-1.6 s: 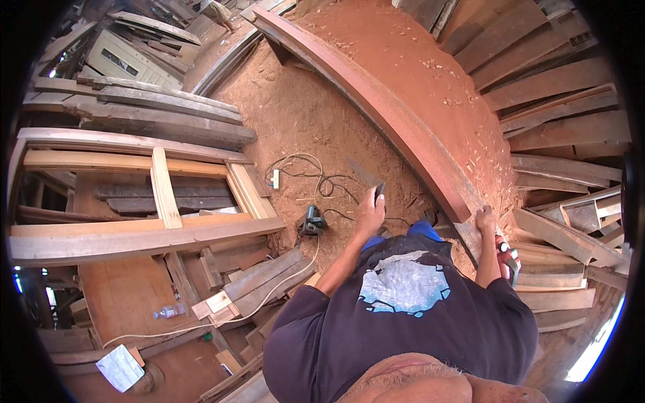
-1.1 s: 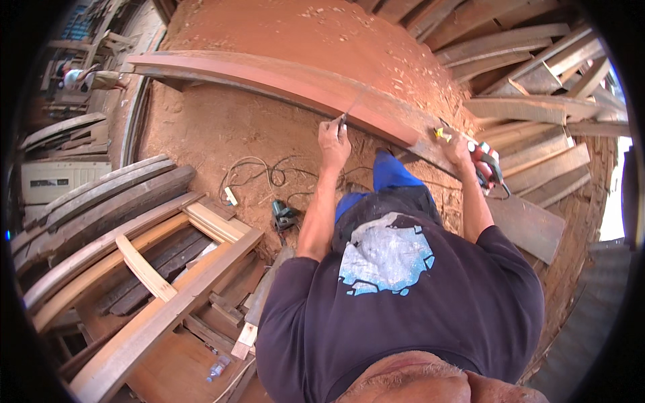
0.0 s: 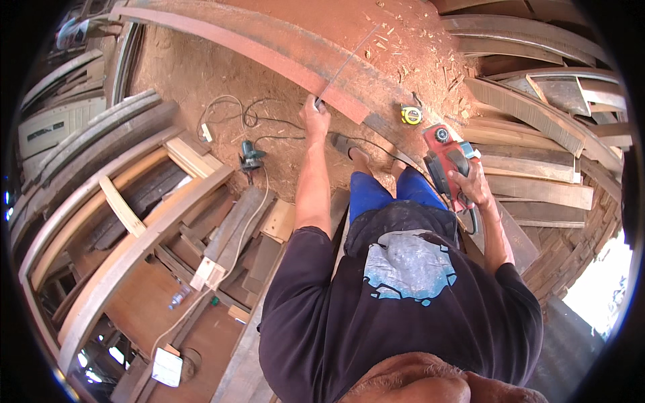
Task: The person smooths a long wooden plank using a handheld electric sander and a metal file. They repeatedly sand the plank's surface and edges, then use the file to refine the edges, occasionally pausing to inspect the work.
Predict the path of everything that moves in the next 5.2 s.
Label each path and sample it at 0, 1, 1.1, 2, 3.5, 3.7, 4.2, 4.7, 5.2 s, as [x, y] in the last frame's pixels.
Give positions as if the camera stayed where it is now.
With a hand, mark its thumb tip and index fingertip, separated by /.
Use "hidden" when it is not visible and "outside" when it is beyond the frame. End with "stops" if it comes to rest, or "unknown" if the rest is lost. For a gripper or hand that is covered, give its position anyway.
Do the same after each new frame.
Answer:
long reddish wooden plank: [264, 55] [264, 55] [264, 55] [264, 55] [243, 33] [237, 38] [245, 55] [259, 73] [254, 72]
red electric planer/sander: [450, 164] [338, 101] [335, 98] [409, 88] [450, 145] stops
metal try square with black handle: [341, 71] [287, 138] [286, 138] [320, 75] [255, 136] [281, 169] [327, 148] [341, 161] [338, 160]
left hand: [319, 102]/[317, 99] [296, 172]/[295, 174] [296, 172]/[295, 174] [305, 116]/[304, 116] [268, 144]/[273, 144] [277, 154]/[281, 160] [328, 135]/[331, 131] [350, 146]/[343, 155] [350, 146]/[340, 160]
right hand: [451, 173]/[453, 156] [345, 113]/[355, 109] [340, 108]/[351, 106] [415, 82]/[422, 92] [350, 115]/[361, 86] [354, 113]/[361, 89] [362, 137]/[353, 126] [364, 147]/[372, 145] [361, 153]/[376, 150]

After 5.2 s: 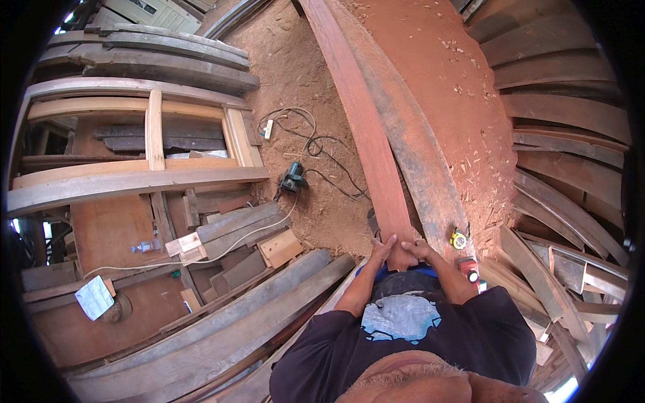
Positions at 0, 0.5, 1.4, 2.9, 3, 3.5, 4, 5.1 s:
long reddish wooden plank: [365, 123] [368, 121] [383, 101] [356, 101] [356, 102] [365, 131] [375, 123] [404, 107]
metal try square with black handle: [377, 238] [388, 224] [412, 193] [380, 204] [381, 205] [380, 203] [387, 198] [408, 202]
left hand: [396, 234]/[376, 238] [402, 234]/[389, 231] [435, 196]/[411, 194] [400, 201]/[382, 200] [401, 201]/[384, 200] [401, 200]/[384, 199] [408, 201]/[384, 200] [421, 203]/[409, 205]
right hand: [401, 245]/[409, 247] [404, 234]/[408, 230] [427, 235]/[446, 216] [403, 244]/[429, 216] [403, 244]/[429, 216] [401, 243]/[429, 215] [407, 244]/[434, 209] [432, 230]/[454, 213]

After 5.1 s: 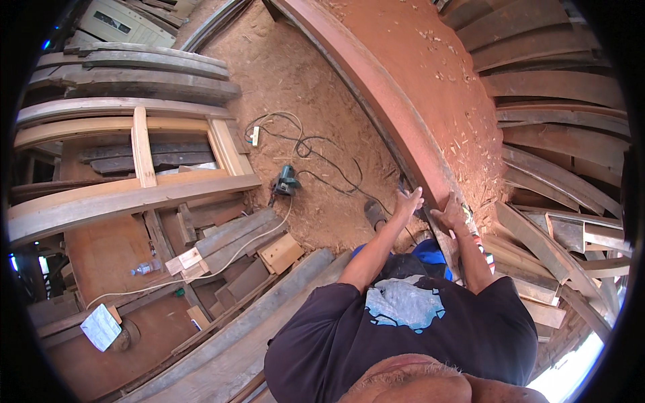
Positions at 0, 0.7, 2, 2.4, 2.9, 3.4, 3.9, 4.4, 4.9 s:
long reddish wooden plank: [390, 99] [371, 117] [378, 91] [389, 103] [392, 103] [351, 59] stops
metal try square with black handle: [406, 188] [388, 223] [366, 214] [323, 225] [339, 218] [330, 232] [313, 197] [284, 134] [267, 41]
left hand: [419, 187]/[408, 191] [397, 215]/[397, 213] [369, 216]/[359, 215] [332, 225]/[325, 228] [340, 230]/[334, 234] [337, 229]/[328, 231] [319, 202]/[317, 209] [290, 140]/[289, 144] [269, 47]/[271, 47]
right hand: [433, 212]/[451, 193] [417, 209]/[412, 211] [422, 215]/[440, 194] [421, 209]/[443, 194] [426, 212]/[441, 194] [418, 198]/[425, 191] [385, 107]/[404, 96] [388, 100]/[398, 99] [313, 56]/[320, 53]

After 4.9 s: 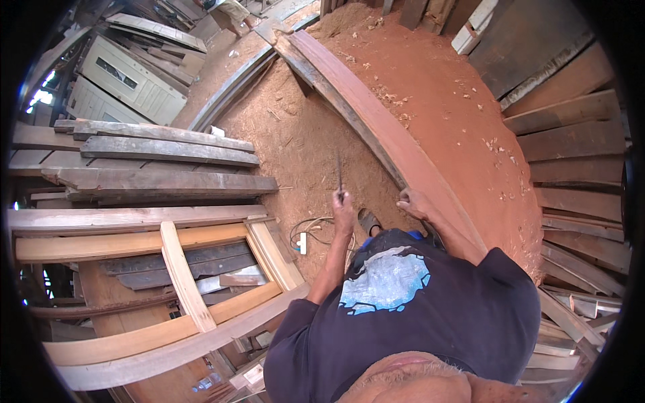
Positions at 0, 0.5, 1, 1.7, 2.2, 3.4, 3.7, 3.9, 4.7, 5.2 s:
long reddish wooden plank: [398, 139] [398, 139] [398, 139] [398, 139] [407, 170] [404, 168] [408, 162] [410, 161] [398, 155] [384, 158]
metal try square with black handle: [340, 179] [390, 129] [403, 108] [436, 127] [407, 216] [387, 178] [393, 177] [392, 182] [408, 218] [413, 227]
left hand: [346, 191]/[345, 186] [371, 152]/[374, 145] [364, 134]/[359, 114] [349, 121]/[357, 113] [359, 112]/[378, 110] [357, 123]/[383, 122] [359, 117]/[389, 117] [361, 116]/[392, 115] [357, 106]/[370, 99] [350, 115]/[361, 110]
right hand: [398, 205]/[402, 195] [366, 158]/[363, 154] [389, 136]/[391, 127] [408, 128]/[412, 133] [403, 189]/[401, 199] [390, 166]/[383, 166] [397, 159]/[396, 166] [398, 159]/[393, 164] [416, 209]/[407, 207] [419, 212]/[407, 221]

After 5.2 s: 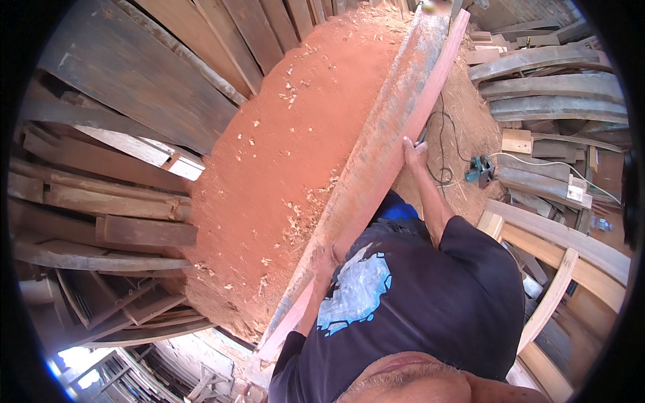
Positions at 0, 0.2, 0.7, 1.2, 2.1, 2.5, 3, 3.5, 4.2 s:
long reddish wooden plank: [373, 196] [377, 193] [383, 209] [381, 221] [373, 199] [356, 195] [362, 206] [357, 208] [347, 206]
metal try square with black handle: [421, 137] [432, 120] [447, 121] [458, 125] [431, 113] [337, 153] [350, 147] [343, 173] [325, 167]
left hand: [343, 253]/[331, 245] [348, 258]/[332, 245] [353, 271]/[345, 250] [360, 272]/[351, 250] [345, 264]/[333, 243] [335, 253]/[320, 233] [345, 256]/[331, 243] [337, 264]/[323, 242] [322, 257]/[307, 242]
right hand: [405, 137]/[417, 145] [411, 121]/[423, 127] [427, 126]/[432, 122] [433, 120]/[439, 118] [404, 113]/[420, 112] [350, 174]/[352, 168] [353, 181]/[361, 177] [355, 191]/[357, 186] [329, 185]/[337, 180]

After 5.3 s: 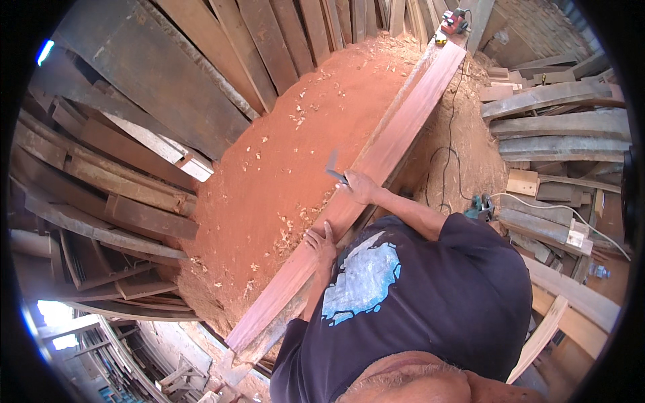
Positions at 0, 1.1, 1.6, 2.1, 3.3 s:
long reddish wooden plank: [348, 204] [332, 229] [331, 229] [363, 195] [302, 188]
metal try square with black handle: [334, 167] [363, 149] [401, 102] [430, 143] [333, 164]
left hand: [333, 241]/[323, 222] [345, 224]/[330, 213] [346, 219]/[339, 203] [349, 218]/[347, 201] [314, 244]/[304, 242]
right hand: [338, 186]/[347, 181] [370, 162]/[377, 156] [399, 111]/[412, 110] [417, 142]/[421, 152] [330, 184]/[343, 182]

